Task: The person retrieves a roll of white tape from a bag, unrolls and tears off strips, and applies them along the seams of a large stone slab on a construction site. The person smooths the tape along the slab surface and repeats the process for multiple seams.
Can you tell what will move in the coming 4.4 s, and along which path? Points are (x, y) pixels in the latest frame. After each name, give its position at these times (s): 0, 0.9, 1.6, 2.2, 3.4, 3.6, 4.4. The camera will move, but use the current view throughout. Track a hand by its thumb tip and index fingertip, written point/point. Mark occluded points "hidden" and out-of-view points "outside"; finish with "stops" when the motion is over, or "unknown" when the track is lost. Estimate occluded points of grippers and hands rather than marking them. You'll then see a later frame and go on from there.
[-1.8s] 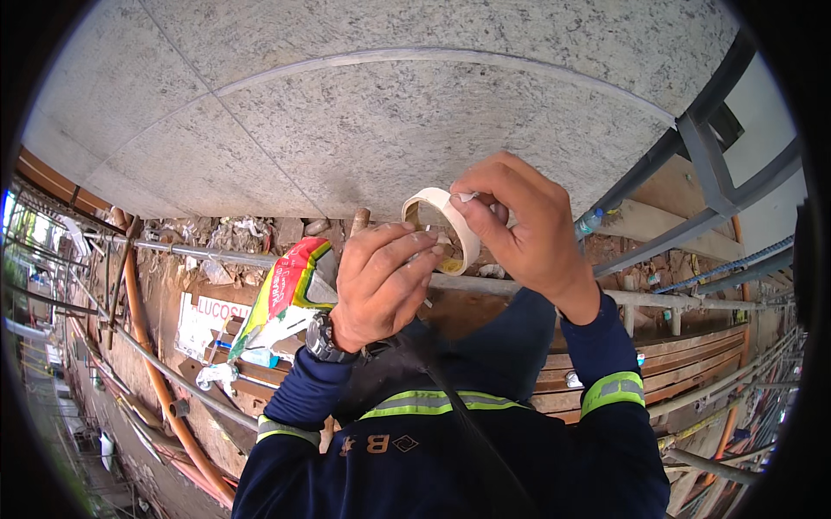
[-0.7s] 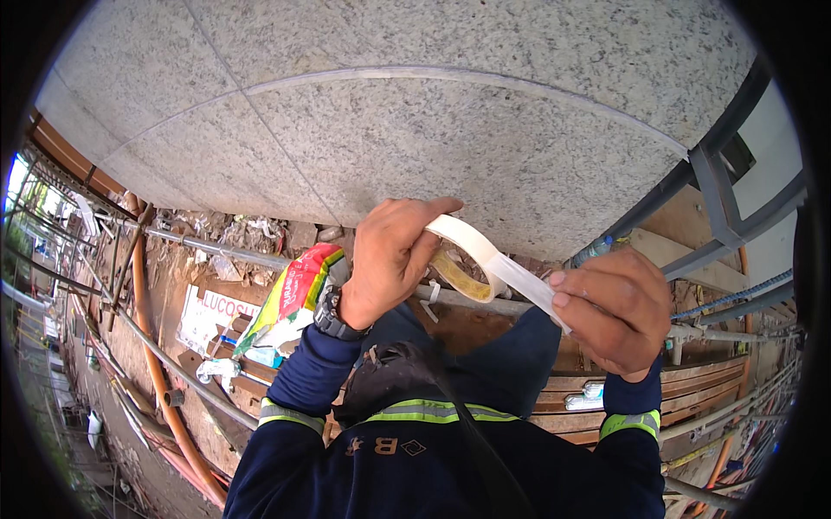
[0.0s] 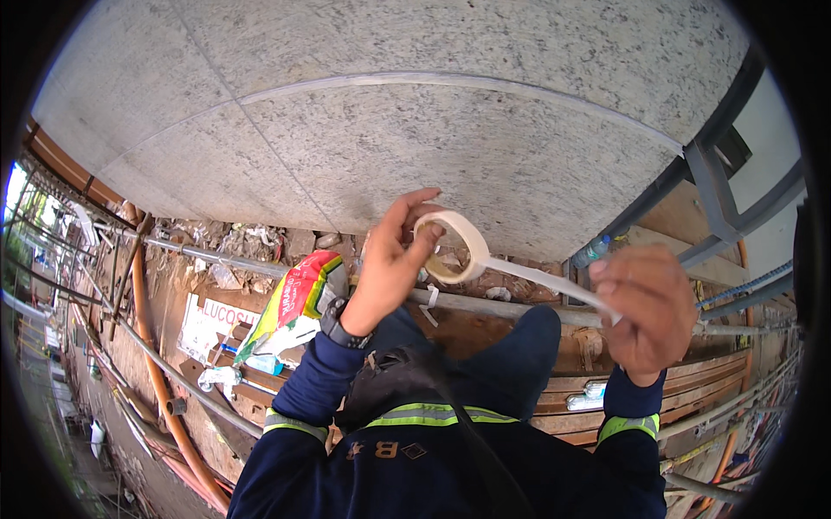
roll of white masking tape: (451, 247) (652, 138) (645, 125) (655, 152) (607, 148) (571, 189) (438, 183)
left hand: (434, 225)/(434, 193) (646, 151)/(637, 127) (643, 133)/(633, 111) (639, 162)/(641, 151) (603, 170)/(595, 160) (570, 194)/(557, 199) (441, 222)/(435, 182)
right hand: (587, 297)/(602, 286) (676, 141)/(674, 141) (677, 136)/(676, 137) (676, 137)/(675, 138) (686, 148)/(686, 149) (619, 178)/(617, 159) (491, 226)/(481, 200)

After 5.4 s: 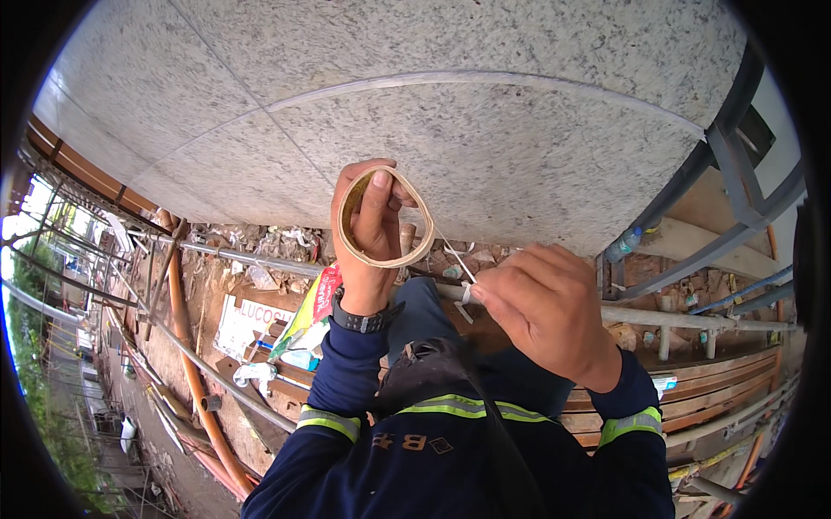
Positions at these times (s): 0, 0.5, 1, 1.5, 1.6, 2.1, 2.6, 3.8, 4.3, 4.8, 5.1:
roll of white masking tape: (387, 217) (348, 196) (386, 196) (356, 187) (351, 185) (358, 223) (339, 206) (302, 236) (282, 199) (280, 195) (313, 170)
left hand: (379, 175)/(390, 164) (323, 166)/(336, 153) (394, 188)/(404, 178) (338, 163)/(337, 152) (328, 163)/(324, 151) (371, 190)/(389, 179) (334, 181)/(333, 170) (298, 201)/(315, 187) (270, 179)/(270, 173) (258, 185)/(258, 172) (299, 154)/(296, 148)
right hand: (480, 294)/(492, 290) (462, 321)/(473, 317) (508, 282)/(508, 285) (528, 284)/(531, 289) (530, 288)/(534, 294) (555, 282)/(553, 288) (551, 279)/(553, 285) (598, 249)/(599, 258) (590, 257)/(593, 266) (597, 252)/(598, 260) (653, 171)/(645, 173)

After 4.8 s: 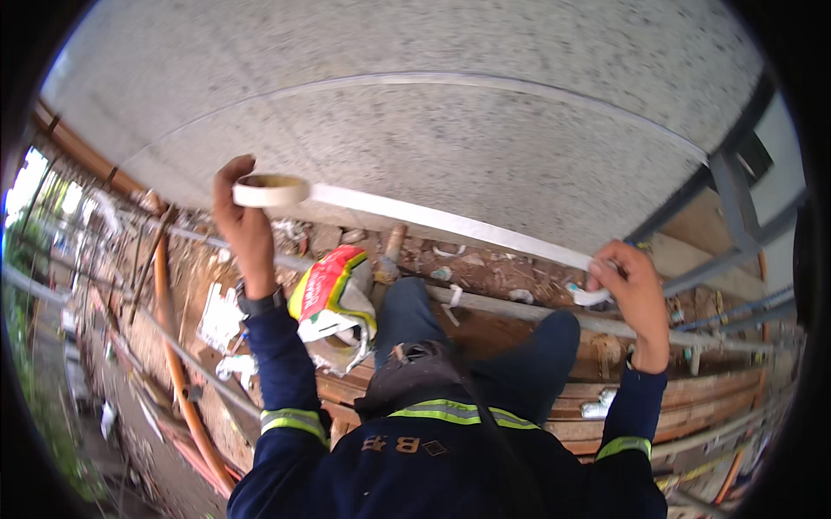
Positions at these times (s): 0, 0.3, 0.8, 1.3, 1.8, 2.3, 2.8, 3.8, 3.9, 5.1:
roll of white masking tape: (271, 191) (309, 168) (435, 99) (438, 139) (411, 115) (510, 79) (507, 90) (500, 68) (500, 68) (511, 72)
left hand: (249, 180)/(250, 166) (295, 150)/(292, 144) (427, 68)/(434, 71) (414, 154)/(424, 134) (409, 133)/(397, 112) (506, 109)/(533, 96) (506, 92)/(515, 88) (498, 73)/(508, 61) (498, 73)/(509, 60) (513, 84)/(517, 66)
right hand: (591, 265)/(592, 272) (649, 187)/(641, 187) (544, 184)/(525, 148) (473, 183)/(458, 191) (619, 175)/(613, 179) (697, 137)/(697, 142) (699, 139)/(701, 139) (696, 136)/(699, 136) (696, 136)/(700, 136) (701, 138)/(706, 140)

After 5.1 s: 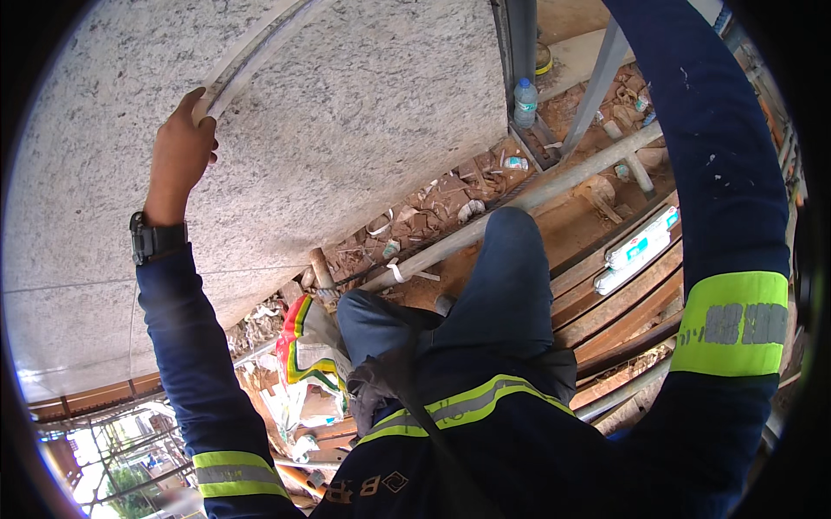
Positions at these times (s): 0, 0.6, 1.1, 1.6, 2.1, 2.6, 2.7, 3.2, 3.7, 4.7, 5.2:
roll of white masking tape: (201, 109) (207, 114) (203, 114) (199, 120) (194, 126) (194, 125) (194, 122) (194, 122) (191, 125) (196, 126) (186, 124)
left hand: (207, 119)/(207, 92) (207, 127)/(208, 91) (202, 128)/(204, 91) (201, 131)/(203, 98) (197, 137)/(197, 101) (195, 138)/(195, 101) (195, 138)/(195, 100) (195, 136)/(195, 99) (194, 136)/(194, 100) (197, 138)/(195, 101) (188, 139)/(189, 100)

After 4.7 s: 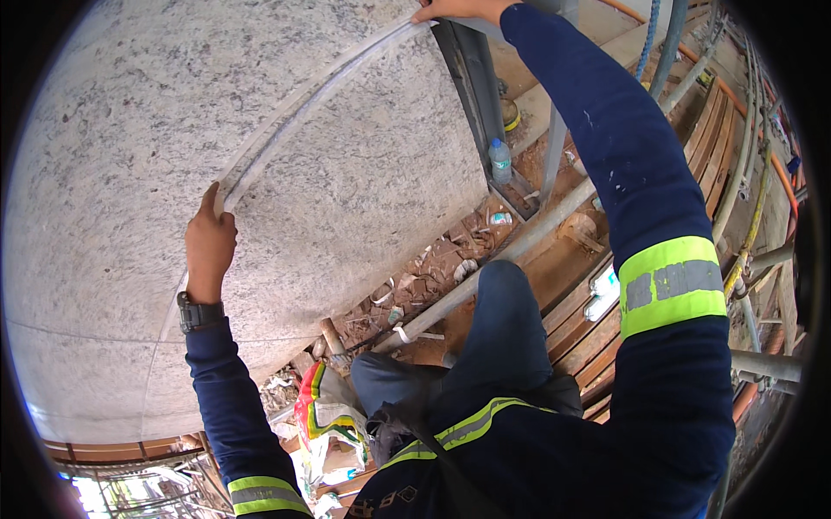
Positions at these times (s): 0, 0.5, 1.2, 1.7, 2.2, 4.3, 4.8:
roll of white masking tape: (219, 202) (211, 200) (216, 201) (206, 220) (221, 207) (225, 204) (234, 206)
left hand: (221, 213)/(216, 179) (214, 214)/(212, 179) (218, 214)/(218, 179) (207, 233)/(208, 192) (223, 220)/(222, 185) (231, 214)/(228, 184) (236, 217)/(228, 190)
right hand: (422, 16)/(434, 3) (405, 18)/outside stops

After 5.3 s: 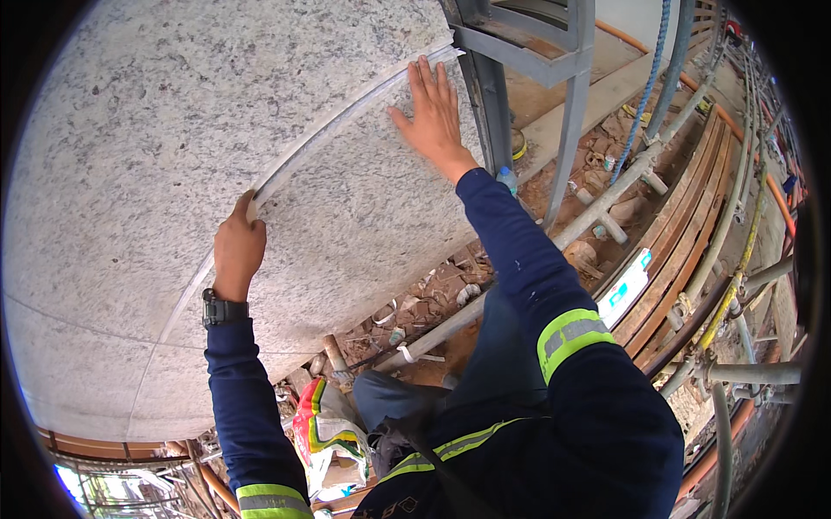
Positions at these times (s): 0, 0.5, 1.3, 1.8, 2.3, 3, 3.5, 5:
roll of white masking tape: (252, 210) (251, 211) (248, 206) (248, 205) (249, 207) (256, 205) (256, 210) (294, 196)
left hand: (253, 224)/(250, 192) (253, 223)/(249, 192) (250, 219)/(248, 192) (250, 216)/(249, 188) (253, 217)/(251, 187) (258, 216)/(253, 186) (259, 221)/(254, 191) (276, 231)/(285, 206)
right hand: (393, 109)/(412, 65) (395, 127)/(388, 94) (286, 146)/(304, 137) (282, 146)/(301, 136) (283, 149)/(300, 137) (269, 178)/(273, 173) (326, 121)/(343, 117) (271, 172)/(281, 164)

